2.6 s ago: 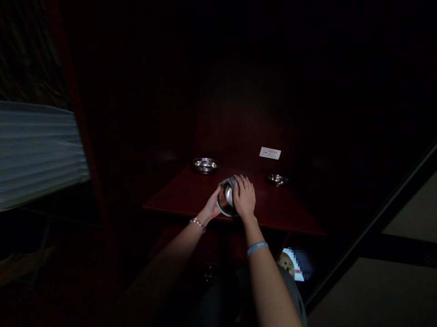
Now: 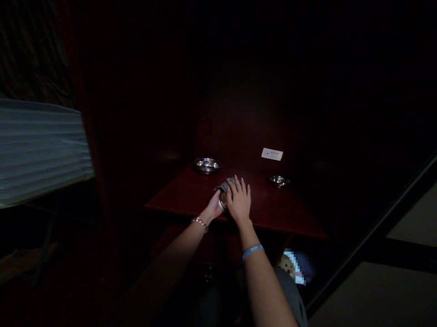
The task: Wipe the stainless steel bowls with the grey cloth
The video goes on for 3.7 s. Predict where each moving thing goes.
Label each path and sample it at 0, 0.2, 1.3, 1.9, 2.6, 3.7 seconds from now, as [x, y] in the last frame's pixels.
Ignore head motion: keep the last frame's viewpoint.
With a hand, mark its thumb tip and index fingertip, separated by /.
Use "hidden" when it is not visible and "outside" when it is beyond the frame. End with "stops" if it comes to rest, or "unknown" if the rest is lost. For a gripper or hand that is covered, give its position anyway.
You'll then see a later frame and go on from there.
stainless steel bowl: [229, 195] [232, 197] [223, 188] [228, 189] [231, 190] [238, 189]
grey cloth: [227, 186] [237, 185] hidden [249, 193] [247, 195] [246, 197]
left hand: [224, 190]/[229, 187] [225, 187]/[229, 186] [206, 190]/[216, 184] [212, 187]/[220, 183] [215, 186]/[224, 184] [227, 189]/[232, 186]
right hand: [230, 191]/[229, 180] [238, 189]/[240, 179] unknown

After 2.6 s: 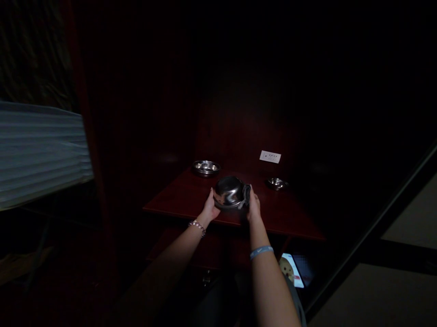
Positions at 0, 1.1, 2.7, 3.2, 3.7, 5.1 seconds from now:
left hand: [214, 189]/[223, 186] [225, 191]/[231, 189] [224, 191]/[228, 187] [222, 187]/[229, 185] [221, 188]/[228, 186] unknown

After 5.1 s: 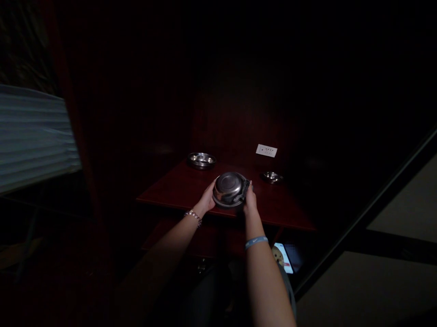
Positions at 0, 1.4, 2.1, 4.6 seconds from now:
grey cloth: [244, 193] [248, 193] [247, 194] [210, 186]
right hand: [250, 182]/[242, 185] [255, 187]/[244, 182] [250, 185]/[242, 183] [208, 193]/[207, 182]

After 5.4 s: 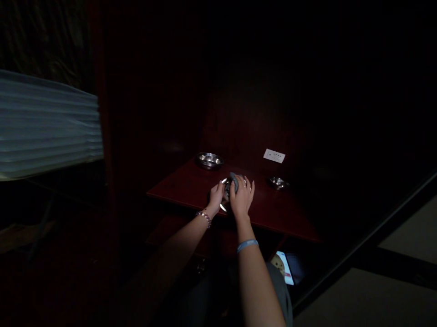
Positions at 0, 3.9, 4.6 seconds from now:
stainless steel bowl: [231, 193] [243, 189] [242, 186]
grey cloth: [234, 182] [251, 200] [248, 200]
left hand: [223, 181]/[227, 186] [232, 184]/[235, 185] [229, 183]/[233, 187]
right hand: [235, 184]/[235, 176] [257, 193]/[249, 186] [259, 193]/[250, 185]

